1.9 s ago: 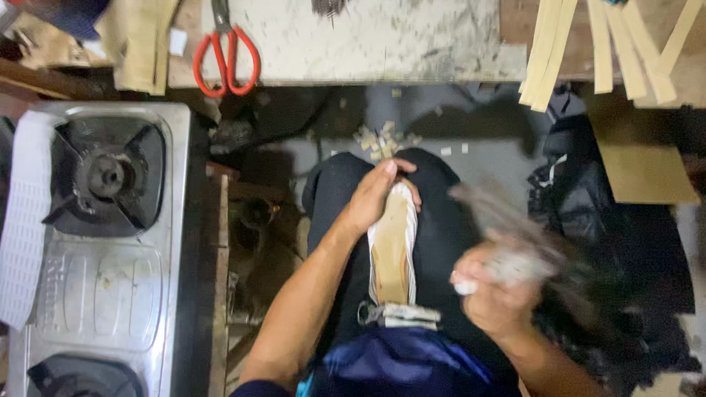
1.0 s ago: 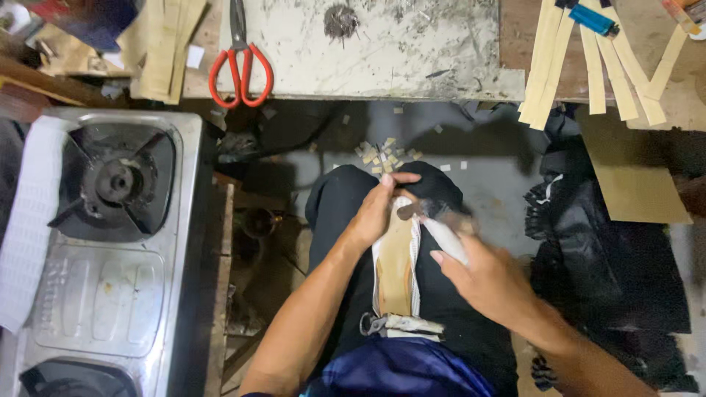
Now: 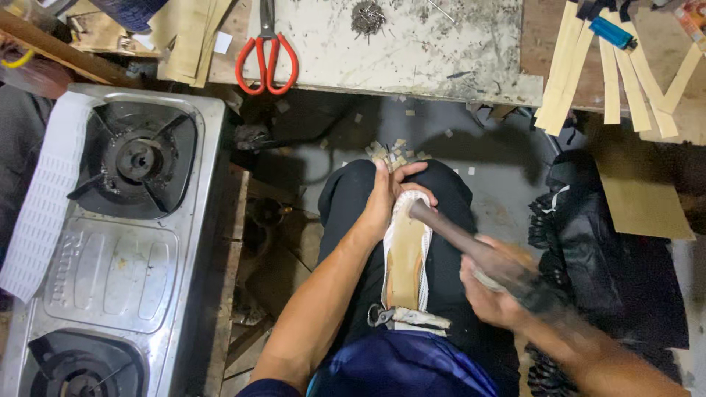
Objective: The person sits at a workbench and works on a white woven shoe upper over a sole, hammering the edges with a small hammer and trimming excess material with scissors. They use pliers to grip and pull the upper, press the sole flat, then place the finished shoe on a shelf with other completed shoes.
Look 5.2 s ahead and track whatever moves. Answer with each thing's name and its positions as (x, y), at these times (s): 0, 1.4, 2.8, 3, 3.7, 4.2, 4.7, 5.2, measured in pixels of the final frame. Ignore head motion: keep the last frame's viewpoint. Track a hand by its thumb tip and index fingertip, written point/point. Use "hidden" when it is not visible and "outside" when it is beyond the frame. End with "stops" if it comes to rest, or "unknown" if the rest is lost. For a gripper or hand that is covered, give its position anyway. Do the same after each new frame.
white woven shoe on a last: (407, 250) (404, 251) (401, 251) (400, 255) (419, 257) (404, 277) (440, 326) (425, 293)
hammer with white wrapped handle: (494, 276) (506, 236) (506, 101) stops
pliers with white wrapped handles: (406, 318) (406, 318) (410, 331) (456, 328) (477, 358) outside stops
left hand: (377, 163)/(425, 168) (396, 162)/(429, 174) (406, 170)/(425, 172) (397, 182)/(409, 179) (360, 174)/(398, 168) (359, 180)/(390, 193) (408, 240)/(411, 222) (431, 297)/(429, 239)
right hand: (445, 262)/(450, 229) (492, 264)/(490, 242) (413, 336)/(417, 325) (457, 328)/(456, 323) (442, 315)/(447, 268) (435, 364)/(449, 298) (439, 344)/(466, 274) (457, 283)/(450, 238)

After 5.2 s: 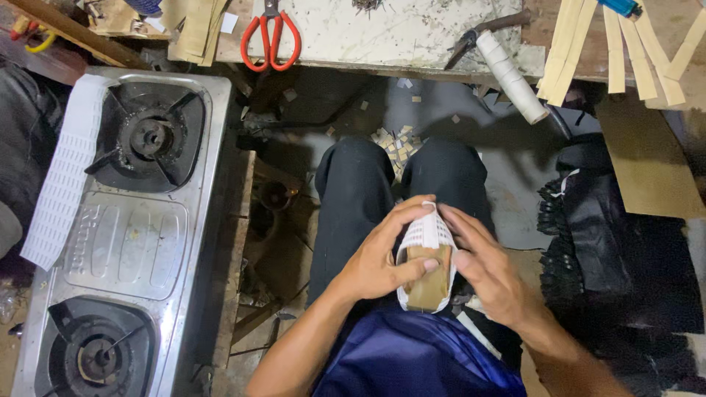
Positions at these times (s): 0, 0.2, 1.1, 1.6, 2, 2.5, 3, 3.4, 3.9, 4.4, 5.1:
white woven shoe on a last: (425, 262) (415, 244) (427, 265) (462, 259) (454, 245) (464, 321) (470, 231) (410, 188) (411, 181) stops
pliers with white wrapped handles: (470, 316) (470, 316) (498, 284) (651, 297) (570, 269) (513, 335) (552, 247) (474, 246) (402, 234) (392, 236) (444, 205)
left hand: (430, 266)/(429, 209) (415, 215)/(400, 177) (427, 293)/(421, 226) (453, 281)/(464, 219) (452, 261)/(453, 203) (445, 321)/(459, 293) (441, 269)/(438, 221) (373, 214)/(379, 177) (378, 222)/(376, 191) (381, 216)/(392, 191) (400, 204)/(418, 173)
right hand: (457, 251)/(450, 210) (460, 288)/(470, 254) (484, 314)/(483, 298) (498, 316)/(476, 292) (473, 281)/(468, 269) (495, 361)/(496, 341) (511, 279)/(500, 264) (458, 260)/(448, 245) (411, 244)/(408, 221) (425, 245)/(420, 215) (442, 223)/(441, 208)

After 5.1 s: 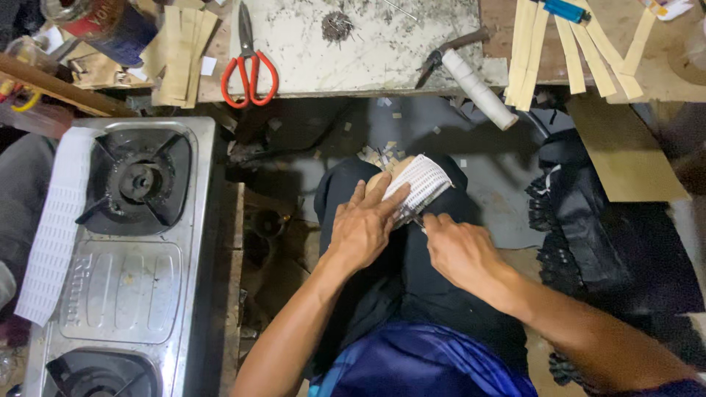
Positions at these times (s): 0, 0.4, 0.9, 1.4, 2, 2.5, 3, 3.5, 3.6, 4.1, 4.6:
pliers with white wrapped handles: (420, 222) (429, 210) (437, 202) (439, 208) (429, 245) (405, 248) (405, 241) (411, 230) (419, 229) (410, 237) (411, 243)
left hand: (392, 219)/(406, 188) (396, 216)/(407, 187) (413, 196)/(410, 172) (405, 204)/(408, 166) (358, 220)/(363, 196) (370, 248)/(373, 217) (391, 215)/(399, 190) (378, 229)/(392, 191) (379, 228)/(394, 189) (373, 244)/(385, 191) (378, 240)/(386, 188)
right hand: (435, 234)/(432, 219) (443, 229)/(445, 217) (454, 219)/(457, 209) (438, 219)/(446, 214) (429, 250)/(422, 254) (416, 265)/(406, 237) (416, 256)/(410, 233) (416, 240)/(424, 235) (419, 239)/(425, 233) (413, 246)/(422, 239) (404, 250)/(412, 241)

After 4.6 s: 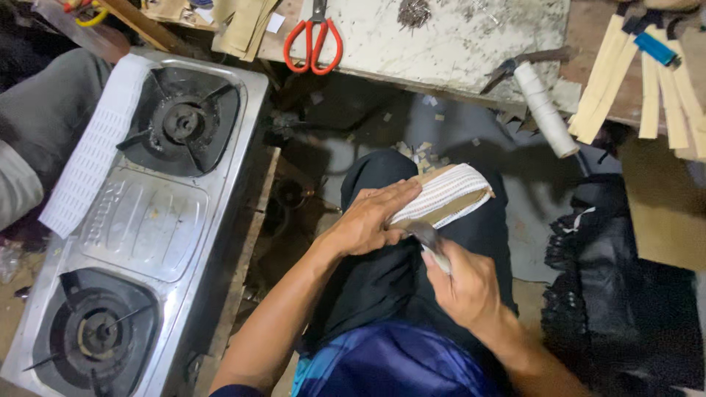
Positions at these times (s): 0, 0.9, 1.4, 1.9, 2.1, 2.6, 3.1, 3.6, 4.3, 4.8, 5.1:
white woven shoe on a last: (432, 201) (446, 178) (448, 224) (434, 204) (419, 205) (415, 215) (434, 206) (442, 203) stops
pliers with white wrapped handles: (432, 247) (445, 267) (477, 266) (456, 233) (477, 250) (487, 121) (479, 159) (430, 244) (426, 248) (458, 244) (458, 247)
left hand: (397, 236)/(419, 186) (435, 165)/(423, 119) (445, 248)/(446, 210) (419, 210)/(408, 176) (397, 200)/(382, 173) (375, 231)/(367, 211) (393, 229)/(402, 201) (399, 234)/(410, 206) (414, 220)/(428, 194) (411, 230)/(429, 199) (410, 231)/(430, 201)
right hand: (424, 251)/(434, 245) (440, 273)/(434, 283) (477, 288)/(470, 253) (456, 245)/(458, 217) (496, 279)/(474, 240) (494, 136)/(503, 133) (480, 179)/(478, 176) (429, 260)/(431, 229) (426, 265)/(432, 241) (457, 260)/(458, 235) (461, 265)/(464, 236)

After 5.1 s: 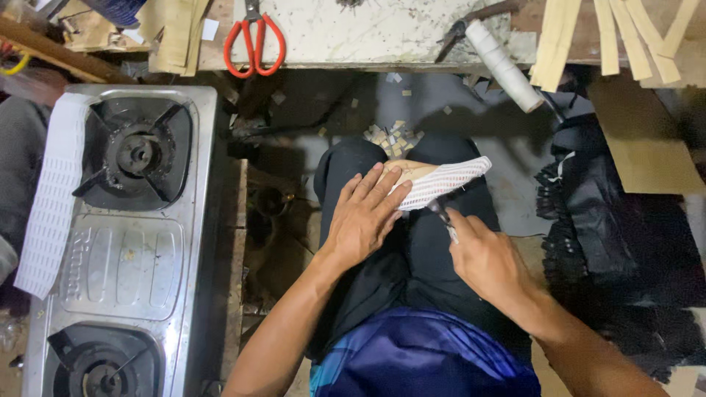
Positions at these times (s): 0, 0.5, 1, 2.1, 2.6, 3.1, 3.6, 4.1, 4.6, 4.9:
white woven shoe on a last: (425, 184) (425, 177) (427, 174) (418, 175) (417, 176) (415, 189) (386, 209) (423, 258) (411, 250) (426, 255)
pliers with white wrapped handles: (447, 222) (455, 217) (443, 197) (448, 217) (408, 213) (486, 201) (491, 211) (420, 54) (463, 210) (469, 230)
left hand: (396, 215)/(408, 182) (418, 190)/(424, 154) (412, 188)/(419, 149) (362, 202)/(369, 191) (362, 202)/(360, 194) (365, 225)/(367, 197) (324, 210)/(331, 192) (428, 239)/(429, 193) (390, 196)/(407, 185) (424, 198)/(438, 199)
right hand: (453, 239)/(450, 209) (455, 230)/(456, 210) (446, 207)/(460, 204) (433, 221)/(437, 212) (407, 222)/(413, 216) (494, 216)/(484, 190) (508, 234)/(479, 191) (429, 69)/(426, 49) (462, 214)/(453, 214) (469, 245)/(461, 236)

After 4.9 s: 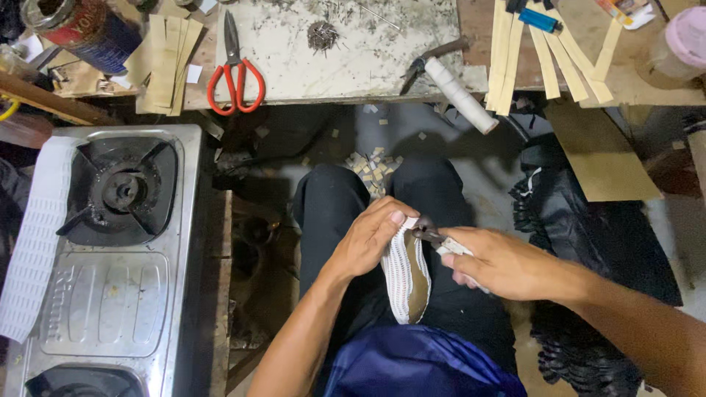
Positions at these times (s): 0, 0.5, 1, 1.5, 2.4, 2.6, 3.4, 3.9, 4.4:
pliers with white wrapped handles: (446, 245) (436, 267) (426, 256) (436, 256) (449, 252) (454, 245) (443, 247) (447, 253) (444, 265)
left hand: (400, 217)/(414, 218) (398, 229)/(411, 228) (395, 220)/(410, 225) (407, 253)/(404, 203) (419, 238)/(425, 201) (428, 242)/(432, 198) (421, 237)/(432, 202) (420, 241)/(428, 215) (414, 243)/(425, 213)
right hand: (446, 259)/(439, 252) (440, 278)/(429, 266) (427, 270)/(434, 267) (437, 277)/(435, 282) (451, 268)/(444, 235) (465, 266)/(454, 223) (457, 273)/(455, 229) (450, 275)/(445, 232) (443, 277)/(438, 249)

